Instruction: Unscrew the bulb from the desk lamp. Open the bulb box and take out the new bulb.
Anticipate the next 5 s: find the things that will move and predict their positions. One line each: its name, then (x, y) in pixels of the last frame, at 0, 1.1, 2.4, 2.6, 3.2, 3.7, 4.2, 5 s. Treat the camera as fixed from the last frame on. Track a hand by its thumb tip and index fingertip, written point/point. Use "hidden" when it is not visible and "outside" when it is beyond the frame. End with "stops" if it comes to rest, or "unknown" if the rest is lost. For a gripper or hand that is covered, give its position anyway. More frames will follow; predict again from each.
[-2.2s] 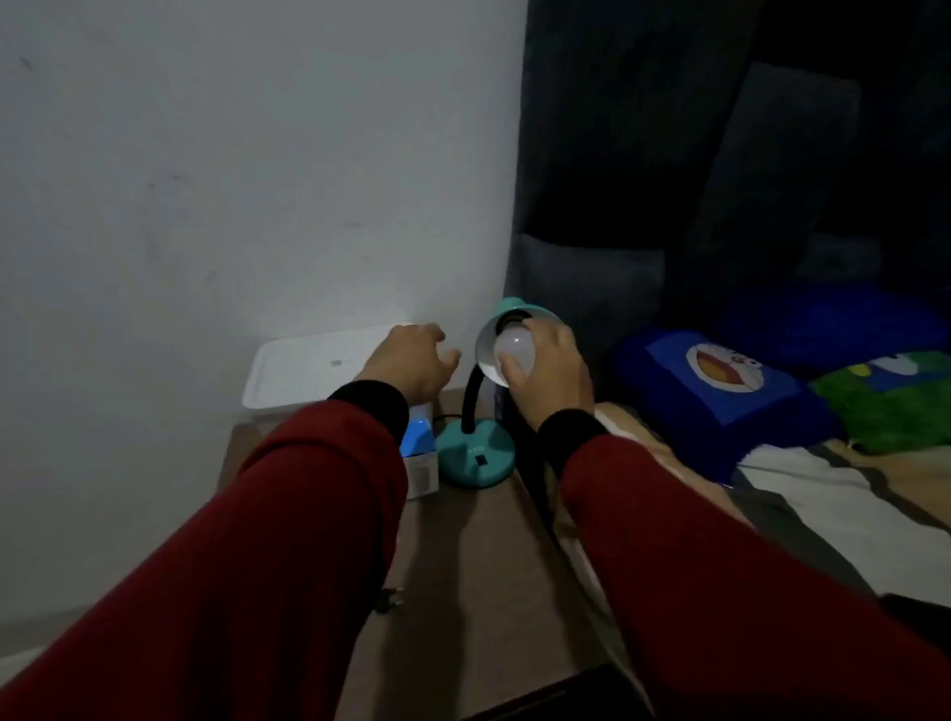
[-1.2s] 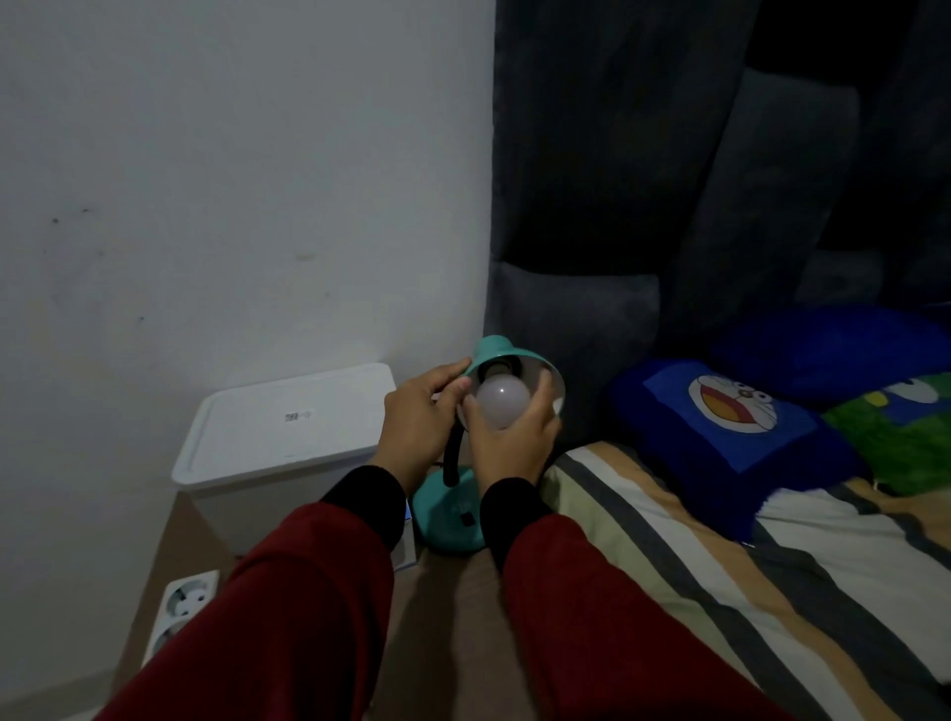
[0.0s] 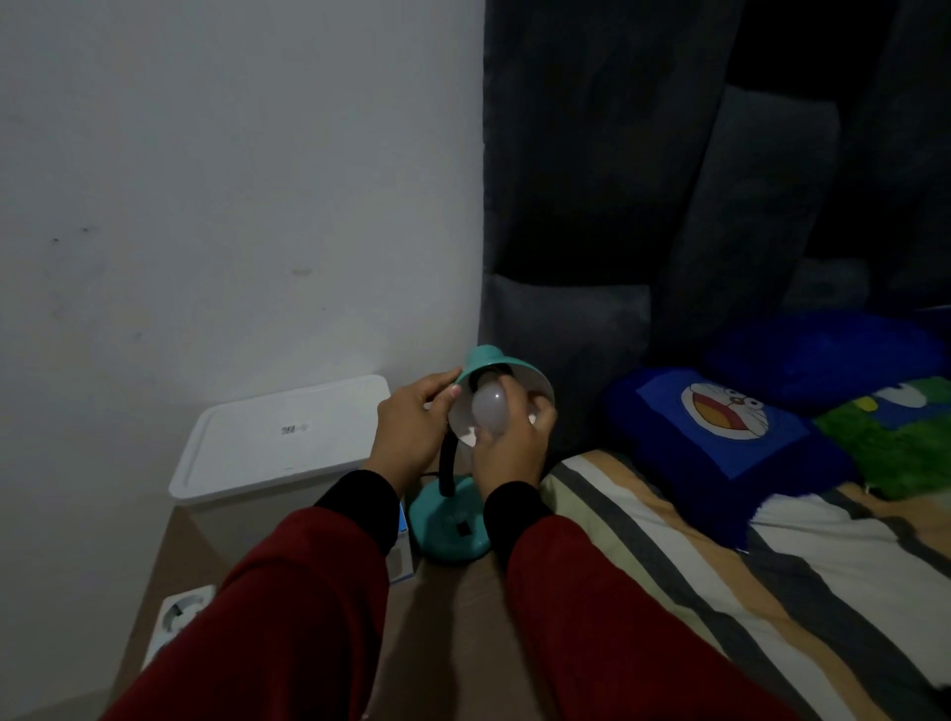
white light bulb: (492, 404) (492, 404) (495, 406) (497, 407) (504, 414) (493, 466) (432, 585) (411, 589)
small blue and white bulb box: (401, 547) (401, 547) (401, 547) (401, 547) (401, 547) (401, 547) (380, 543) (376, 538)
left hand: (455, 389)/(461, 371) (456, 390)/(461, 374) (457, 389)/(464, 377) (458, 388)/(465, 376) (459, 386)/(451, 361) (389, 491)/(384, 472) (373, 544)/(355, 509) (360, 538)/(343, 510)
right hand: (478, 427)/(502, 371) (472, 422)/(518, 375) (494, 430)/(497, 378) (471, 411)/(487, 378) (493, 441)/(508, 384) (486, 501)/(503, 439) (444, 619)/(438, 551) (410, 570)/(418, 501)

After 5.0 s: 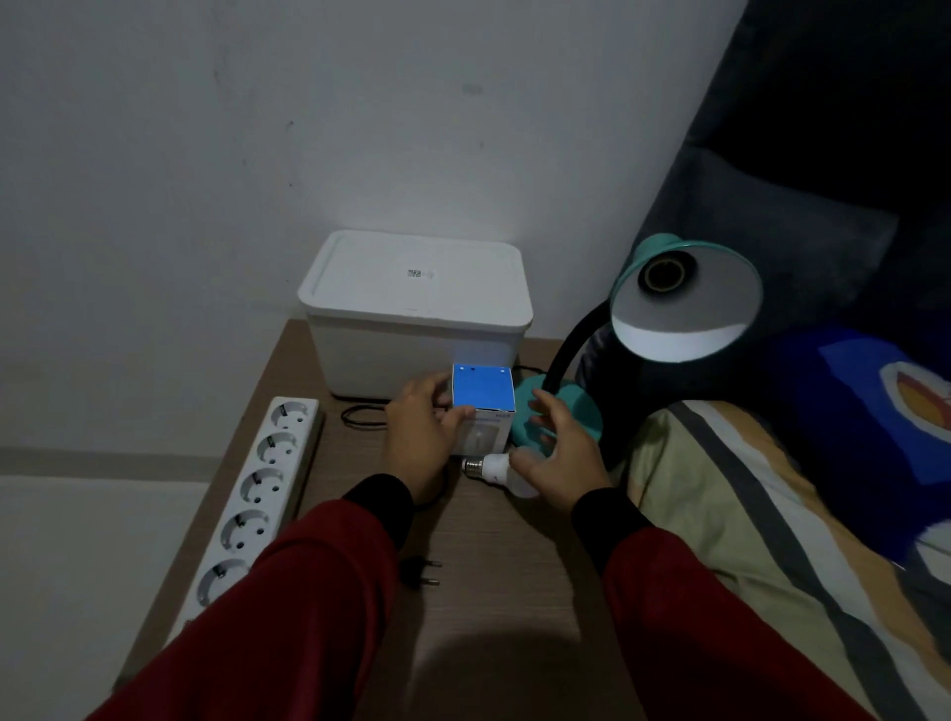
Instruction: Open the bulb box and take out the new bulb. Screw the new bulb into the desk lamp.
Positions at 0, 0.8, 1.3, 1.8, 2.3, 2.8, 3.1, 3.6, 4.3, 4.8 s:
white light bulb: hidden (481, 396) (480, 390) (485, 380) (512, 356) (546, 363) (544, 364) (540, 367) (705, 327) (692, 298)
small blue and white bulb box: (481, 409) (484, 409) (478, 411) (480, 416) (480, 417) (480, 415) (481, 413) (481, 412) (514, 413) (514, 413)
left hand: (466, 403)/(453, 371) (470, 400)/(465, 337) (477, 409)/(471, 301) (477, 409)/(476, 300) (468, 411)/(470, 311) (454, 387)/(456, 385) (469, 404)/(459, 381) (465, 401)/(463, 392) (638, 263)/(649, 227) (644, 258)/(657, 229)
right hand: (510, 451)/(532, 387) (499, 391)/(510, 339) (465, 402)/(483, 367) (473, 387)/(500, 344) (536, 336)/(539, 296) (558, 358)/(571, 323) (551, 359)/(567, 327) (546, 370)/(564, 333) (668, 310)/(726, 313) (658, 286)/(721, 285)

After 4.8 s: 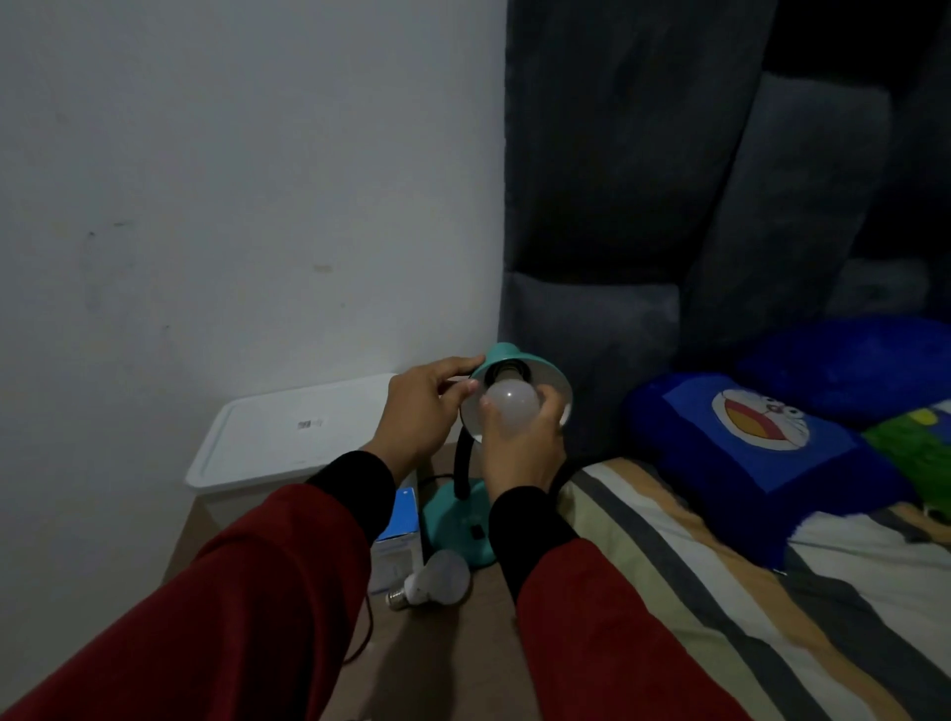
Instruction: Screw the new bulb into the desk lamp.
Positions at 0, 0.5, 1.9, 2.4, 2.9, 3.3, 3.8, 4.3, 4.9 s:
right hand: (486, 396)/(539, 380) (496, 397)/(531, 407) (486, 399)/(537, 373) (488, 410)/(535, 368) (476, 404)/(536, 364) (484, 401)/(534, 371) (482, 411)/(531, 372) (480, 417)/(537, 371) (480, 413)/(544, 376)

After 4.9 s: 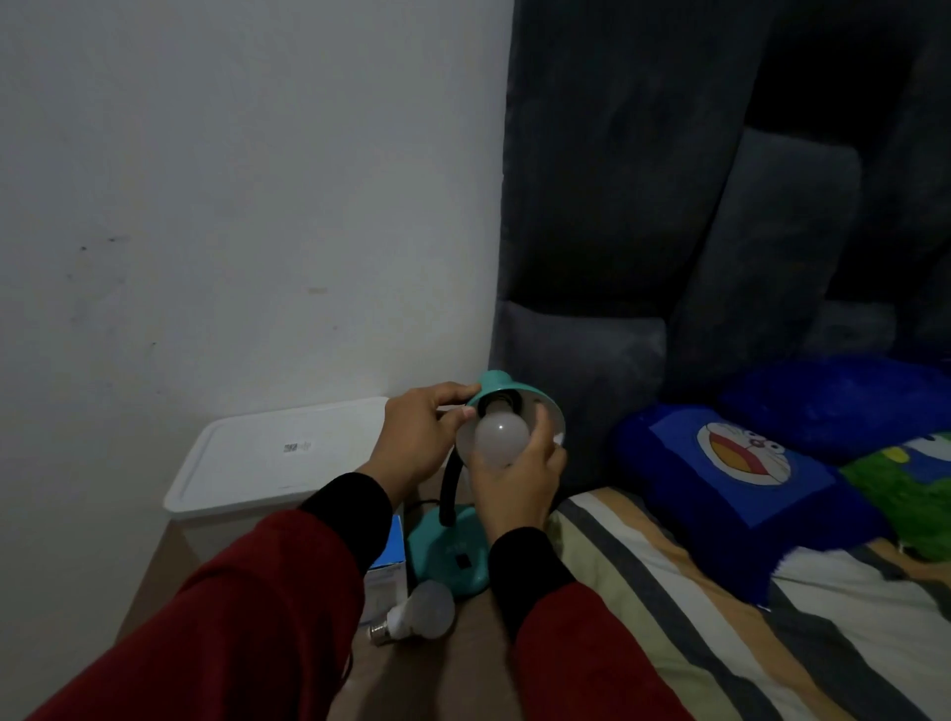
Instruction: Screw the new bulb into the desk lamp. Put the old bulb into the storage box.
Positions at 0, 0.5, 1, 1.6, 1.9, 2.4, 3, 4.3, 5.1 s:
white storage box lid: (288, 450) (288, 450) (288, 450) (288, 450) (288, 450) (295, 451) (293, 423) outside outside
left hand: (468, 403)/(475, 379) (467, 403)/(474, 380) (469, 406)/(467, 365) (342, 514)/(327, 477) (237, 536)/(229, 500) (254, 514)/(196, 464) (232, 466)/(186, 458) outside (249, 663)/(222, 655)
right hand: (472, 441)/(536, 405) (477, 431)/(541, 401) (485, 441)/(554, 405) (467, 532)/(498, 509) (363, 556)/(379, 497) (341, 501)/(355, 451) (337, 455)/(359, 422) outside (419, 648)/(426, 566)

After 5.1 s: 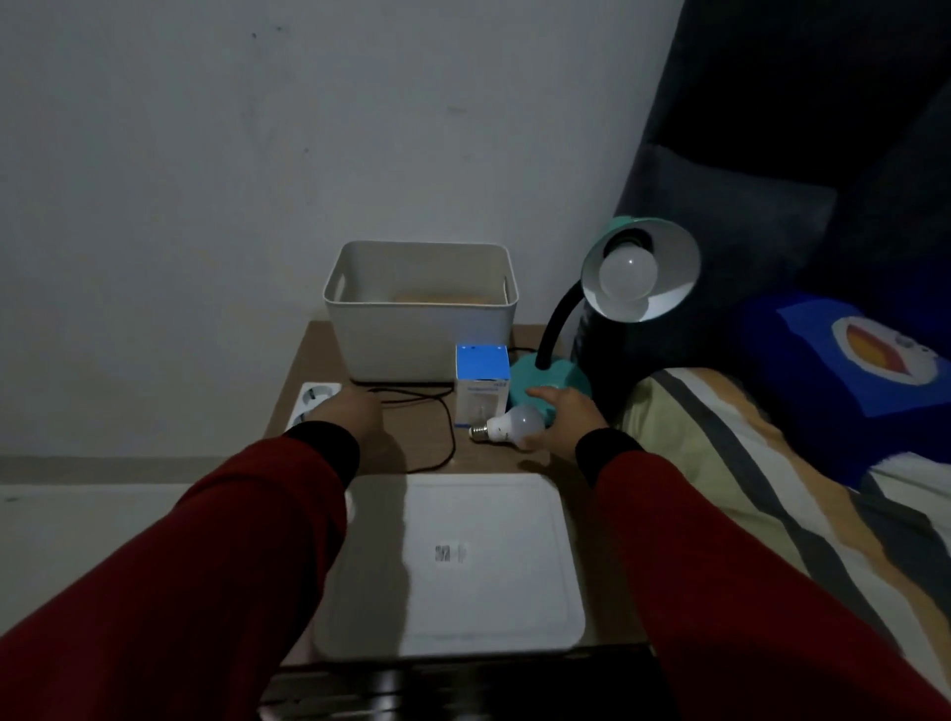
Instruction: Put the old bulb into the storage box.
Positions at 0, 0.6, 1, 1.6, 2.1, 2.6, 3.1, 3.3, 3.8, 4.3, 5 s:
white light bulb: (513, 428) (507, 423) (464, 263) (440, 290) (443, 296) (446, 295) (446, 295) (446, 295) (446, 295) (446, 295) hidden
white storage box lid: (449, 559) (449, 559) (449, 559) (449, 559) (449, 559) (449, 559) (449, 559) (449, 559) (449, 555) (414, 369) (419, 267)
left hand: (384, 424)/(362, 417) (384, 405)/(369, 394) (388, 273)/(371, 252) (398, 289)/(381, 275) (391, 291)/(380, 277) (372, 252)/(356, 244) (395, 431)/(372, 398) (417, 547)/(382, 480) (402, 599)/(362, 537) (368, 413)/(324, 378) (370, 269)/(354, 277)
right hand: (516, 447)/(527, 391) (511, 441)/(520, 399) (460, 280)/(482, 250) (439, 300)/(455, 280) (452, 292)/(470, 277) (474, 270)/(494, 254) (509, 462)/(523, 423) (488, 564)/(517, 484) (489, 591)/(538, 535) (496, 398)/(518, 362) (483, 273)/(500, 275)

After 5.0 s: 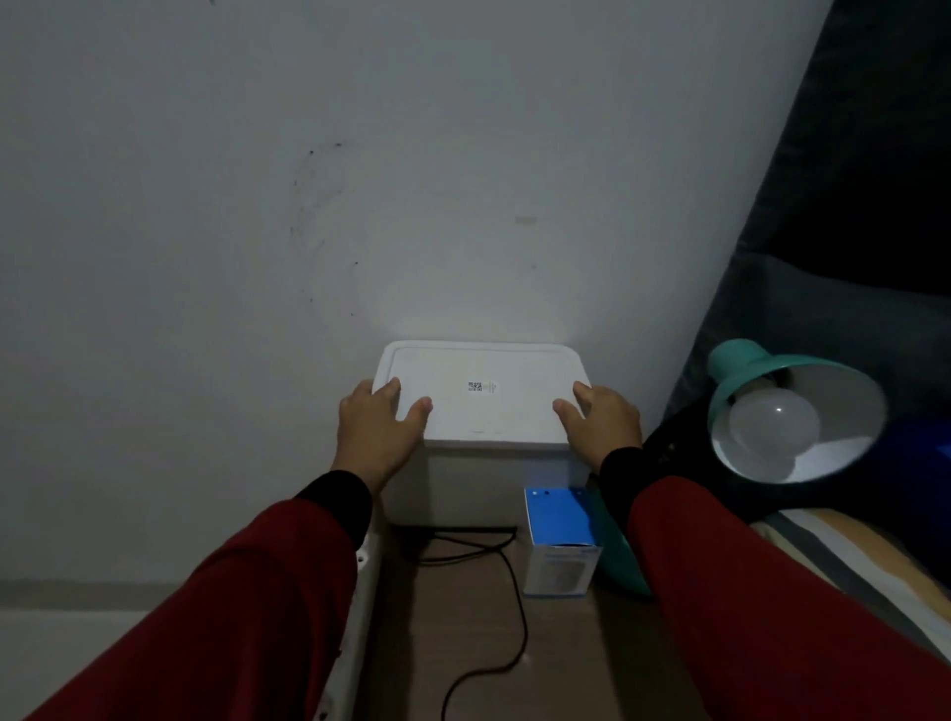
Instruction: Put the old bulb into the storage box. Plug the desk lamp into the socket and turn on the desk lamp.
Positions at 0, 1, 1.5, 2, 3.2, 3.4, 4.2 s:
left hand: (424, 396)/(402, 402) (334, 438)/(314, 433) (258, 631)/(224, 624) outside outside/(286, 709) outside/(287, 706) (408, 639)/(386, 617)
right hand: (558, 398)/(575, 397) (564, 455)/(595, 432) (498, 696)/(532, 641) outside/(466, 720) (294, 716)/(296, 696) (297, 714)/(296, 698) (547, 698)/(580, 659)

